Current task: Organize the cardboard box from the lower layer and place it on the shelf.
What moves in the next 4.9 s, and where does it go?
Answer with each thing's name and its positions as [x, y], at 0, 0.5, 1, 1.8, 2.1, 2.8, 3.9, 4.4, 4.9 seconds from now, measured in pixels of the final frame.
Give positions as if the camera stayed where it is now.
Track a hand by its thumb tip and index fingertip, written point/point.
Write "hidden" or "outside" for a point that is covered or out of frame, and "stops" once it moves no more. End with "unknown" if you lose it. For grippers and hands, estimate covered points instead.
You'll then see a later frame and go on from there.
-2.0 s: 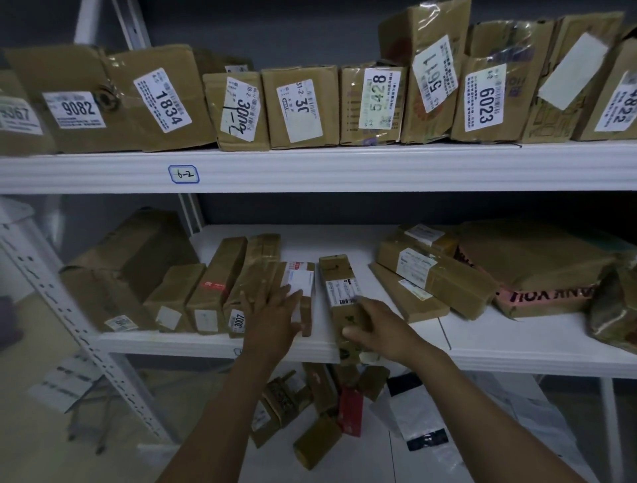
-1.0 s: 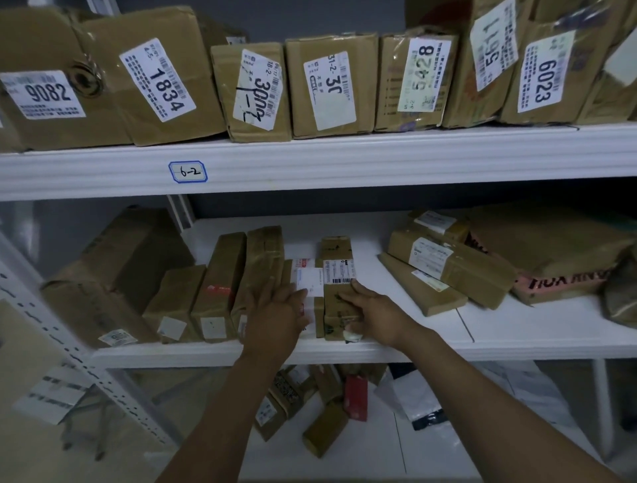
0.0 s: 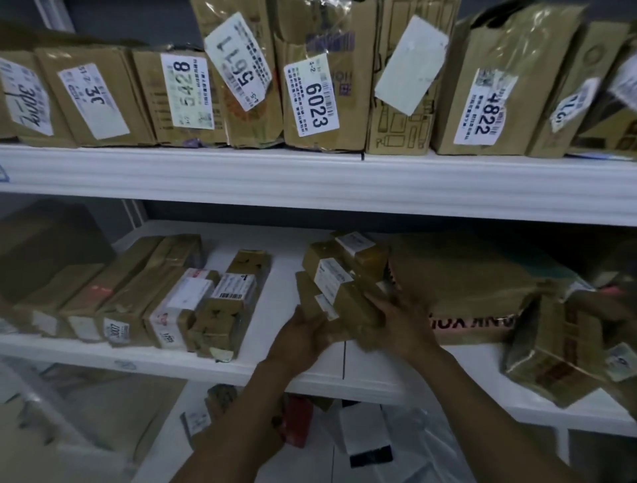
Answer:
long cardboard box with white labels: [343, 289] [317, 284] [333, 291] [313, 283] [289, 279] [294, 291] [245, 300] [250, 294] [250, 294]
thin flat cardboard box: [317, 304] [317, 304] [317, 304] [317, 304] [317, 304] [317, 304] [317, 304] [318, 300] [334, 287]
left hand: [330, 333]/[327, 308] [325, 281]/[325, 281] [315, 299]/[318, 284] [300, 288]/[255, 245] [287, 283]/[238, 246] [304, 330]/[291, 279] [212, 373]/[209, 327] [255, 340]/[254, 305] [284, 316]/[277, 289]
right hand: [355, 326]/[363, 287] [348, 288]/[342, 282] [344, 299]/[351, 274] [364, 277]/[369, 289] [356, 269]/[364, 267] [299, 303]/[314, 257] [244, 332]/[248, 300] [300, 316]/[321, 298] [339, 302]/[334, 301]

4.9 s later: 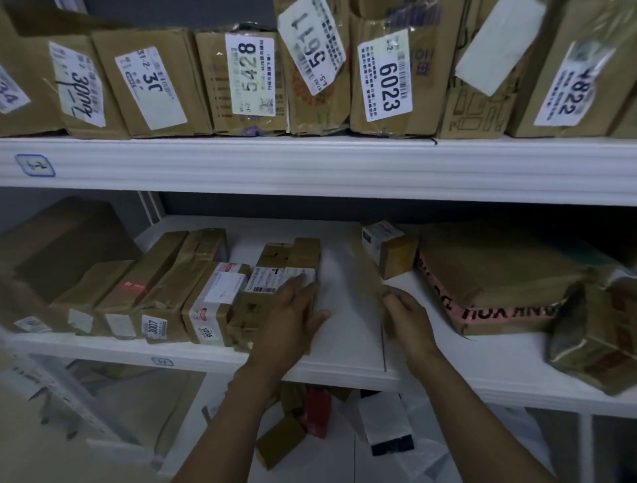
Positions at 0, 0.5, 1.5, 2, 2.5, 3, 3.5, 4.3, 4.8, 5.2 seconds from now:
thin flat cardboard box: [373, 279] [403, 301] [391, 287] [375, 313] [340, 312] [319, 306] [317, 304] [325, 285] stops
small yellow-taped box: [389, 249] [389, 249] [389, 249] [389, 249] [389, 249] [389, 249] [389, 249] [392, 246] [383, 249] [402, 266]
left hand: [327, 310]/[316, 283] [366, 286]/[327, 257] [371, 315]/[369, 294] [365, 353]/[365, 318] [314, 323]/[304, 298] [299, 335]/[297, 299] [300, 342]/[296, 297] [348, 281]/[339, 262] [346, 282]/[335, 259] [375, 251]/[366, 246]
right hand: [382, 295]/[377, 293] [450, 304]/[421, 299] [399, 326]/[402, 299] [363, 310]/[366, 306] [351, 305]/[356, 287] [310, 328]/[317, 282] [309, 334]/[310, 288] [392, 277]/[398, 255] [387, 251]/[389, 252] [408, 284]/[418, 257]

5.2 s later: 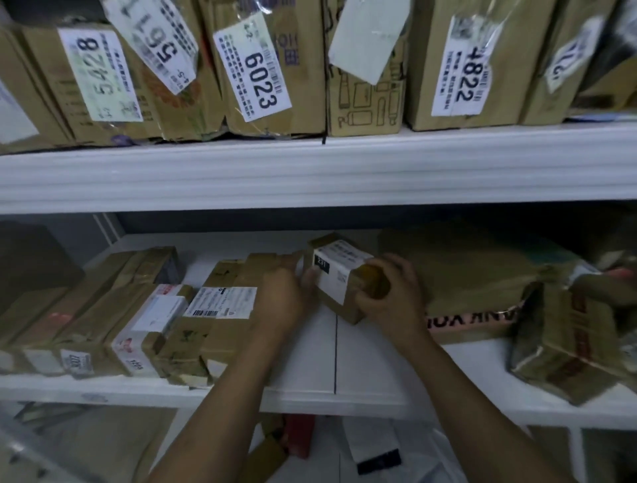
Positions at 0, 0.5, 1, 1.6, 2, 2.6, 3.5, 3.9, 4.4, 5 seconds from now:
small yellow-taped box: [345, 277] [382, 360] [354, 340] [348, 342] [316, 340] [292, 338] [291, 332] stops
large box with pink THANK YOU tape: [460, 279] [460, 279] [460, 279] [460, 279] [460, 279] [460, 279] [452, 282] [426, 289] [416, 306] [432, 315]
left hand: [316, 262]/[309, 257] [333, 307]/[351, 314] [343, 334]/[338, 312] [327, 361]/[325, 314] [276, 363]/[274, 310] [261, 378]/[259, 319] [457, 300]/[427, 260] [449, 303]/[402, 279] [422, 309]/[368, 293] [421, 339]/[373, 307]
right hand: [352, 297]/[364, 266] [393, 353]/[404, 304] [378, 365]/[387, 320] [344, 349]/[370, 291] [317, 369]/[323, 317] [288, 367]/[297, 314] [528, 306]/[523, 280] [494, 298]/[486, 277] [476, 305]/[474, 292] [522, 349]/[512, 324]

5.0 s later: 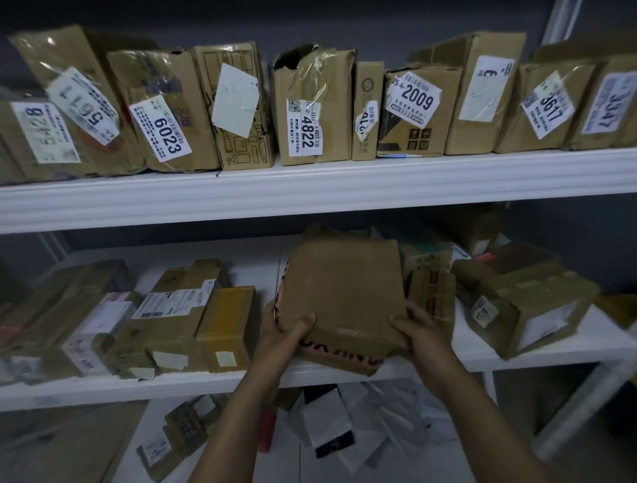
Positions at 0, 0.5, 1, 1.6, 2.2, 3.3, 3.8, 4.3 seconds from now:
large box with pink THANK YOU tape: [341, 299] [342, 354] outside outside outside [290, 302] [288, 298] [286, 294]
small taped box with red print: [432, 299] [432, 299] [432, 299] [432, 299] [432, 299] [432, 299] [432, 299] [429, 313]
left hand: [313, 313]/[286, 294] [299, 397]/[273, 347] outside/[298, 461] outside outside [271, 332]/[256, 282] [269, 323]/[249, 270] [393, 300]/[387, 258]
right hand: [390, 315]/[387, 298] [394, 364]/[388, 345] [487, 478]/outside outside outside [301, 320]/[303, 270] [294, 312]/[296, 265] [433, 320]/[429, 302]

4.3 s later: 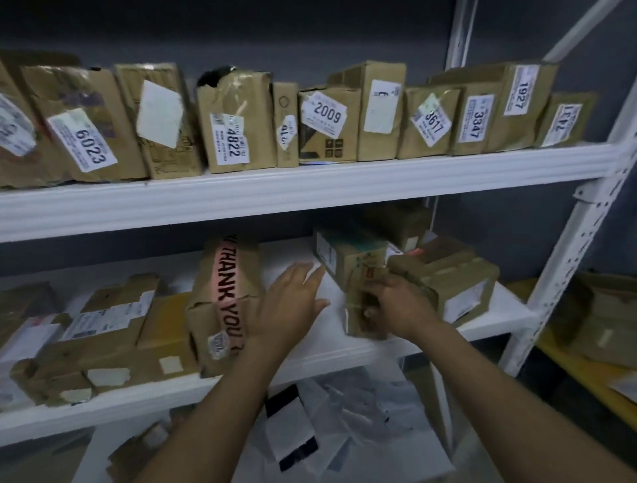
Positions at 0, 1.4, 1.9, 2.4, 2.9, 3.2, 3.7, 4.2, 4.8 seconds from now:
small taped box with red print: [366, 304] [349, 291] [342, 287] [336, 315] [299, 319] [287, 321] stops
left hand: [329, 293]/[322, 256] [353, 284]/[339, 279] [331, 295]/[327, 283] [329, 337]/[324, 319] [265, 315]/[239, 282] [263, 320]/[237, 281] [301, 297]/[299, 265] [382, 257]/[359, 239] [391, 250]/[354, 247]
right hand: [367, 308]/[365, 293] [369, 294]/[366, 265] [363, 276]/[357, 256] [337, 323]/[328, 293] [306, 328]/[294, 296] [293, 330]/[281, 299] [339, 297]/[337, 275] [413, 267]/[414, 266] [417, 265]/[411, 275]

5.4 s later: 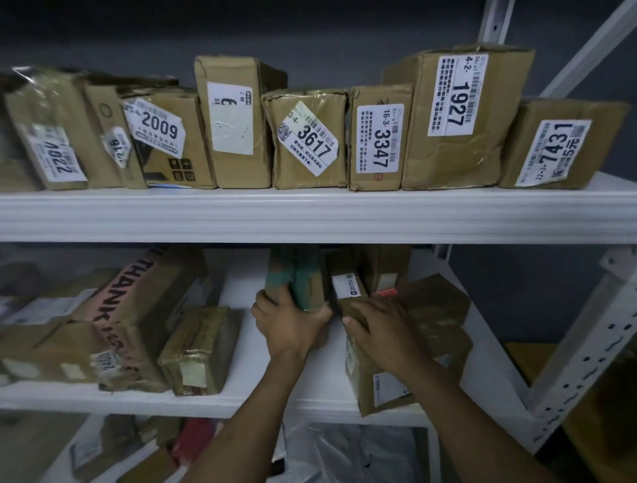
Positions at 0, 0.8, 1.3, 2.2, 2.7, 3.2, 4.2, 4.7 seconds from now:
cardboard box with teal pattern: [297, 289] [216, 390] outside outside outside [265, 397] [265, 331] [249, 336]
left hand: [329, 306]/[286, 288] [156, 455]/[175, 391] outside/[153, 442] outside/[207, 437] outside/[228, 409] [223, 414]/[222, 347] [243, 357]/[236, 312] [232, 384]/[214, 333]
right hand: [345, 315]/[346, 300] [226, 443]/[272, 371] outside/[277, 423] outside outside/[330, 434] [277, 438]/[314, 379] [270, 367]/[296, 316] [261, 369]/[265, 326]

